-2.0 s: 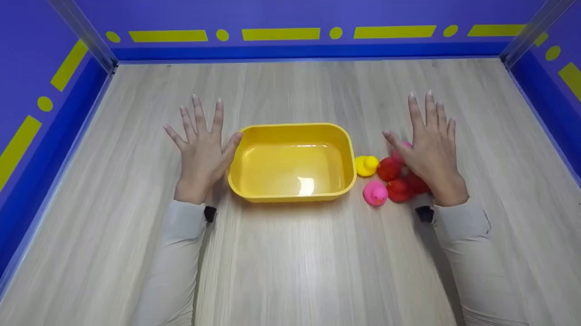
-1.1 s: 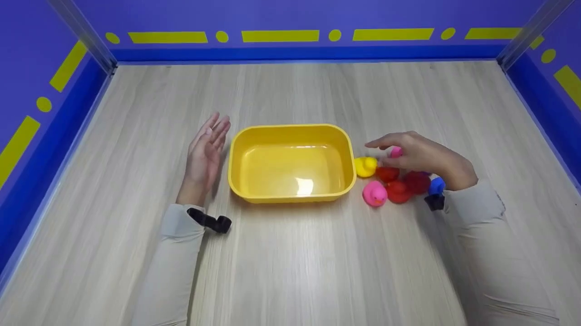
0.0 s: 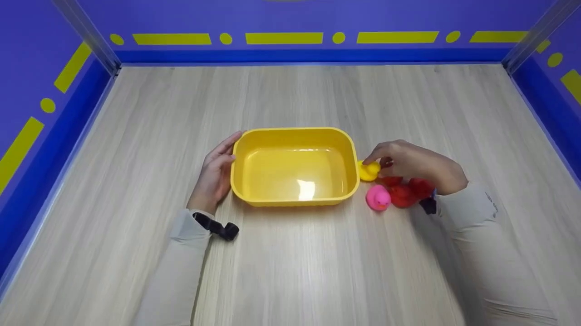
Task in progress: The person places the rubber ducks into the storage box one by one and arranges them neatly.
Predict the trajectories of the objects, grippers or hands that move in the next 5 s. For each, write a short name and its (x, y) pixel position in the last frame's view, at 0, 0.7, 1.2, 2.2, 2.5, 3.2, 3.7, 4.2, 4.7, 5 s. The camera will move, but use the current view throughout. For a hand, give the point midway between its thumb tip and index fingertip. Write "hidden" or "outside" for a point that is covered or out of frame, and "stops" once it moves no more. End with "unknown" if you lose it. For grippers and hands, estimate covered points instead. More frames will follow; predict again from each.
yellow rubber duck: (369, 171) (372, 164) (373, 159) (363, 137) (354, 135) (328, 137) (304, 143) (284, 151) (273, 157) (268, 160)
right hand: (373, 176) (376, 170) (381, 165) (371, 144) (362, 141) (336, 143) (309, 148) (288, 154) (276, 160) (270, 164)

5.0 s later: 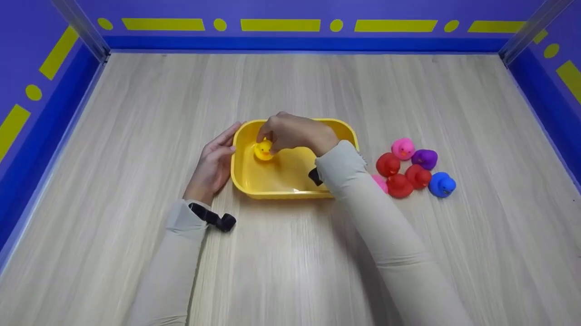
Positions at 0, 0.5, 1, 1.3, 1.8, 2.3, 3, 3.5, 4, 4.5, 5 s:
right hand: (266, 154) (265, 158) (267, 156) (266, 157) (281, 148) (311, 131) (352, 132) (380, 139) (395, 143) (398, 148) (402, 151)

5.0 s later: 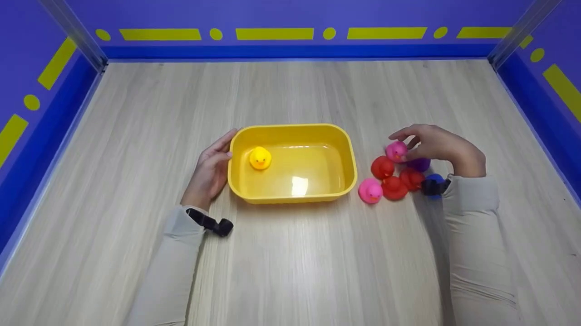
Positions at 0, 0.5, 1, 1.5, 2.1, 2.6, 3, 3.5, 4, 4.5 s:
pink rubber duck: (396, 151) (395, 153) (393, 153) (392, 153) (391, 152) (390, 147) (388, 143) (377, 134) (359, 130) (340, 130)
right hand: (396, 154) (397, 159) (397, 158) (396, 158) (395, 157) (395, 151) (394, 147) (382, 139) (364, 136) (346, 136)

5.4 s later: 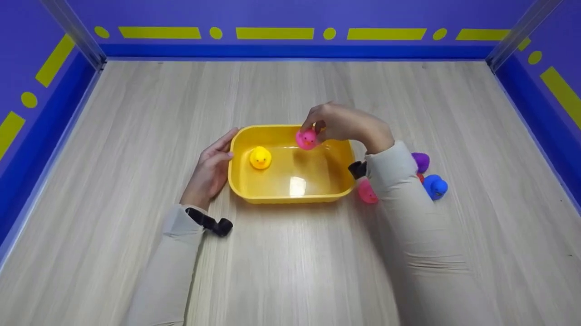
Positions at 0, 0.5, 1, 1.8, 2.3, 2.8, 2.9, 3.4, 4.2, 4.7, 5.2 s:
pink rubber duck: (307, 139) (295, 146) (289, 152) (283, 157) stops
right hand: (312, 143) (299, 149) (293, 155) (288, 160) (287, 161) (288, 160) (288, 159) (292, 154) (315, 147) (334, 142) (363, 141)

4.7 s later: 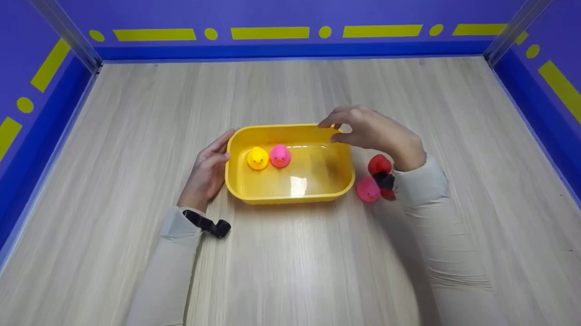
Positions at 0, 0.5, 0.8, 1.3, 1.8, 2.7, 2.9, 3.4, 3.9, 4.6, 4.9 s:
purple rubber duck: (415, 159) (415, 159) (415, 159) (415, 159) (415, 159) (415, 159) (414, 159) (412, 158) (409, 150) (399, 140) (392, 136)
right hand: (330, 141) (359, 139) (377, 139) (396, 142) (411, 148) (417, 160) (417, 161) (416, 161) (413, 154) (405, 145) (397, 143)

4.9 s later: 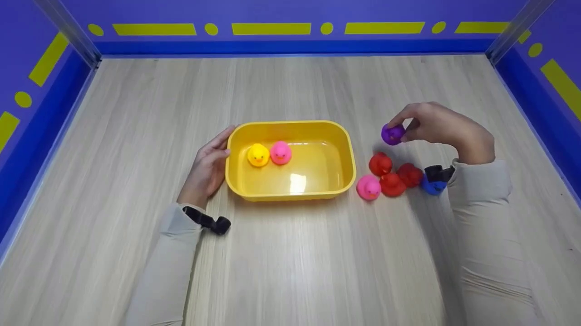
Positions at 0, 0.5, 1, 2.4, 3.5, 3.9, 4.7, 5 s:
purple rubber duck: (393, 134) (381, 128) (367, 126) (320, 135) (304, 146) (303, 150) stops
right hand: (398, 141) (386, 135) (371, 134) (323, 141) (308, 150) stops

